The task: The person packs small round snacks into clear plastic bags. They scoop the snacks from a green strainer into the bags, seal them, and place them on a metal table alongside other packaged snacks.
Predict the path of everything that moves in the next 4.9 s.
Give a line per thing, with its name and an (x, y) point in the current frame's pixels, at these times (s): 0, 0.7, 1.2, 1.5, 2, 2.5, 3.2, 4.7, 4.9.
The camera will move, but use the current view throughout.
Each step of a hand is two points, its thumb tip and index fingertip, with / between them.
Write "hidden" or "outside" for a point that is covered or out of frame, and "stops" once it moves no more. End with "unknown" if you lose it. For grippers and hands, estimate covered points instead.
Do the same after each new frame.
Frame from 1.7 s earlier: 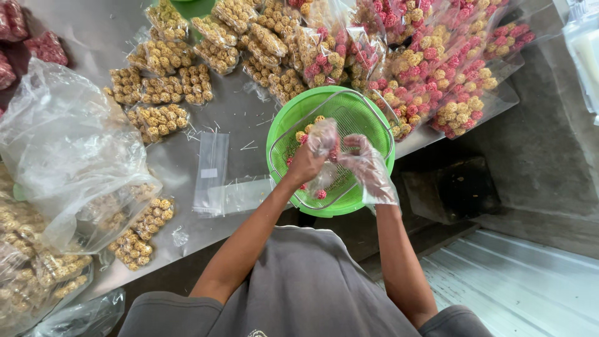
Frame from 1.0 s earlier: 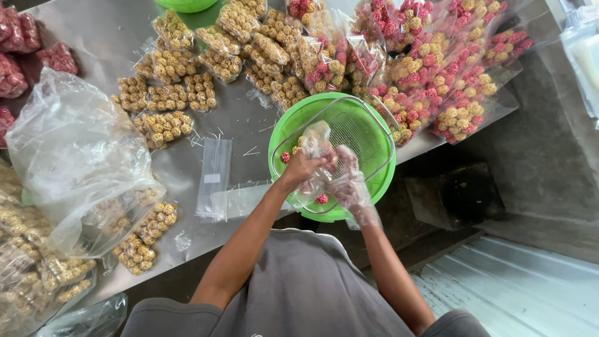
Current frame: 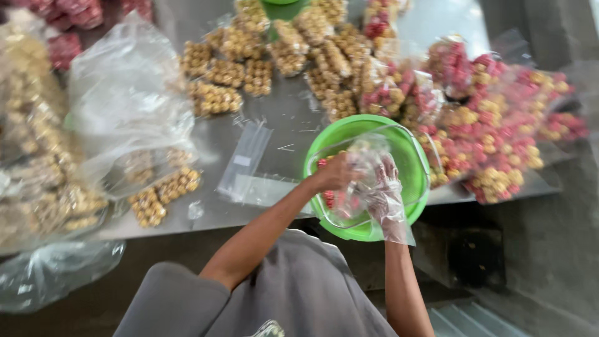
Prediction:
large translucent plastic bag: (131, 105) (131, 105) (137, 103) (151, 116) (132, 91) (130, 98) stops
crumpled clear wrapper: (360, 164) (249, 150) hidden hidden hidden hidden hidden hidden hidden
small clear packet for yellow snacks: (257, 77) (257, 77) (257, 77) (257, 77) (261, 73) (280, 98) (360, 171) (350, 207) (363, 206)
small clear packet for yellow snacks: (219, 99) (219, 99) (219, 99) (219, 99) (219, 99) (240, 120) (242, 125) (251, 135) (251, 135)
left hand: (367, 174)/(371, 163) (254, 159)/(249, 150) (170, 155)/(168, 159) (148, 129)/(149, 138) (143, 132)/(135, 134) (232, 111)/(233, 107) (244, 130)/(234, 121) (347, 209)/(347, 208) (356, 214)/(356, 208)
right hand: (368, 185)/(384, 159) (246, 155)/(252, 146) (184, 122)/(171, 123) (206, 157)/(206, 147) (268, 92)/(260, 82) (292, 110)/(303, 99) (383, 175)/(385, 163) (354, 216)/(350, 212) (361, 218)/(357, 208)

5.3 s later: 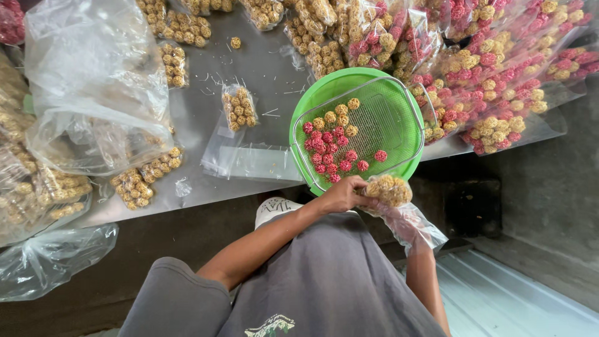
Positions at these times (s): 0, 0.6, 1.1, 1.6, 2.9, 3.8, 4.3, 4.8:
small clear packet for yellow snacks: (387, 191) (352, 187) (344, 175) (345, 178) (248, 46) stops
clear bag for mixed snacks: hidden hidden hidden hidden (218, 132) (290, 134) (324, 138) (342, 137)
left hand: (375, 206)/(377, 193) (350, 203)/(349, 193) (341, 194)/(342, 186) (339, 197)/(349, 195) (225, 132)/(203, 139) (282, 147)/(286, 131) (334, 157)/(330, 134) (346, 143)/(348, 140)
right hand: (380, 204)/(379, 189) (358, 197)/(351, 196) (353, 199)/(351, 198) (343, 188)/(338, 192) (347, 149)/(344, 152) (312, 108)/(301, 113) (330, 133)/(320, 134) (354, 143)/(341, 140)

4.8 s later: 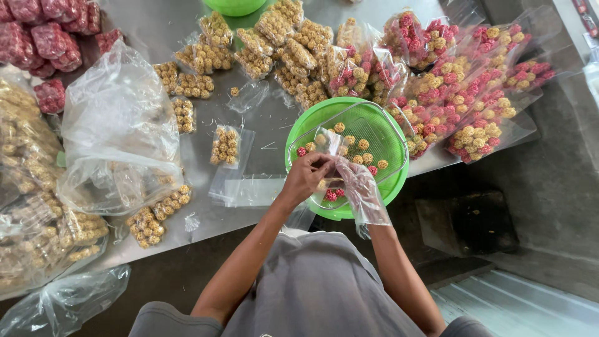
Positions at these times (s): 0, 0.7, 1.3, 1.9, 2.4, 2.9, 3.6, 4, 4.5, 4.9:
clear bag for mixed snacks: (328, 159) (331, 174) (345, 166) (342, 171) (349, 178) (347, 183) (352, 178) (343, 159) (343, 155) (349, 153)
left hand: (332, 163)/(333, 161) (329, 148)/(330, 146) (335, 154)/(336, 154) (335, 152)/(335, 146) (340, 169)/(342, 162) (347, 161)/(353, 155) (348, 167)/(353, 171) (345, 158)/(344, 156) (315, 163)/(328, 132) (349, 193)/(369, 168)
right hand: (339, 163)/(328, 162) (343, 171)/(335, 161) (363, 162)/(374, 146) (351, 169)/(357, 157) (349, 159)/(375, 142) (354, 163)/(344, 155) (357, 165)/(349, 154) (353, 167)/(351, 165) (380, 165)/(386, 161) (348, 174)/(347, 164)

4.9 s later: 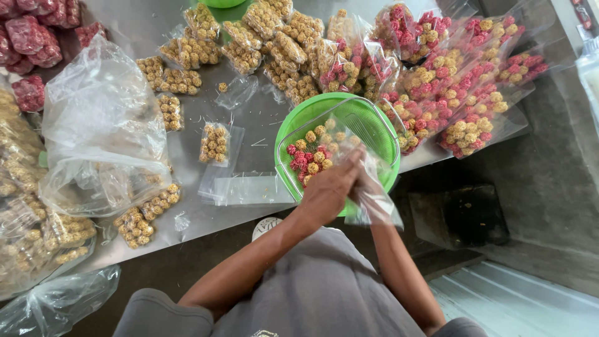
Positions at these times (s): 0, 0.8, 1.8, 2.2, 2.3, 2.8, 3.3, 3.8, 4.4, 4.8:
clear bag for mixed snacks: (342, 145) (315, 158) (327, 157) (322, 160) (321, 154) (298, 129) (312, 140) (331, 151) (328, 154) (322, 154)
bunch of pink and yellow snack balls: (315, 157) (335, 167) (368, 169) (325, 158) (313, 151) (283, 124) (310, 136) (329, 141) (327, 149) (323, 147)
left hand: (343, 186)/(362, 159) (303, 176)/(293, 140) (318, 179)/(314, 136) (314, 184)/(315, 147) (318, 168)/(304, 134) (286, 144)/(280, 105) (303, 162)/(297, 123) (329, 172)/(323, 125) (314, 171)/(311, 133) (311, 164)/(312, 130)
right hand: (341, 166)/(339, 156) (338, 178)/(335, 151) (372, 175)/(358, 145) (325, 153)/(320, 143) (335, 143)/(329, 135) (308, 177)/(300, 159) (312, 179)/(312, 169) (362, 160)/(356, 134) (351, 150)/(371, 124) (323, 182)/(337, 155)

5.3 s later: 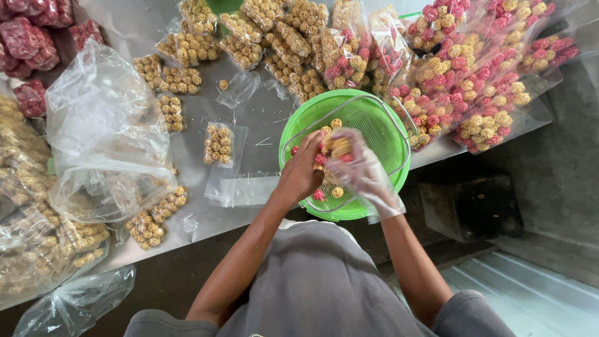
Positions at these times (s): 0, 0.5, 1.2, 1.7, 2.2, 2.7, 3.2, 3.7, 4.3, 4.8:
clear bag for mixed snacks: (327, 154) (330, 155) (331, 152) (323, 147) (320, 149) (322, 151) (322, 141) (339, 147) (348, 136) (340, 147)
bunch of pink and yellow snack balls: (325, 153) (329, 155) (325, 153) (316, 149) (313, 150) (316, 151) (319, 142) (336, 147) (343, 134) (335, 146)
left hand: (319, 173)/(322, 131) (327, 170)/(332, 131) (326, 179)/(320, 130) (304, 164)/(301, 126) (312, 176)/(306, 128) (312, 169)/(309, 120) (314, 161)/(315, 112) (333, 168)/(330, 123) (336, 153)/(340, 105) (331, 165)/(332, 121)
right hand: (332, 167)/(338, 138) (332, 151)/(332, 116) (364, 145)/(361, 130) (334, 175)/(359, 144) (335, 168)/(333, 161) (346, 120)/(349, 115) (318, 184)/(315, 171) (364, 129)/(374, 110) (325, 192)/(335, 168) (363, 194)/(350, 178)

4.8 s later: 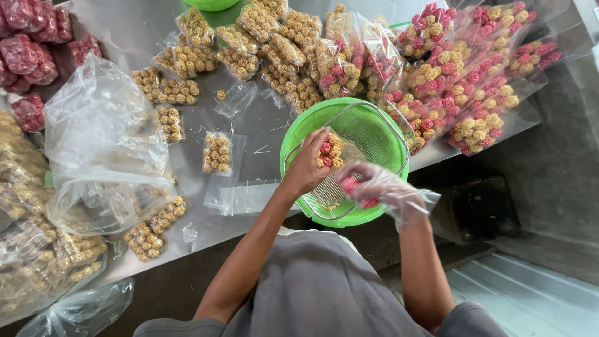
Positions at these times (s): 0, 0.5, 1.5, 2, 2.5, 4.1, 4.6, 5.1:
small clear packet for yellow snacks: (217, 153) (217, 153) (217, 153) (217, 153) (217, 153) (228, 154) (257, 148) (336, 174)
clear bag for mixed snacks: (335, 153) (333, 132) (320, 157) (286, 137) (269, 83) (289, 98) stops
bunch of pink and yellow snack balls: (330, 152) (331, 131) (318, 157) (284, 139) (266, 85) (286, 100) stops
left hand: (327, 170)/(327, 128) (316, 152)/(317, 108) (322, 173)/(315, 135) (263, 118)/(251, 92) (236, 181)/(231, 177) (228, 151)/(225, 152) (256, 145)/(258, 146) (340, 177)/(337, 177)
right hand: (359, 198)/(345, 182) (384, 107)/(379, 111) (318, 161)/(318, 149) (292, 123)/(282, 114) (281, 72)/(290, 76) (221, 93)/(219, 87) (303, 136)/(301, 131) (350, 182)/(352, 181)

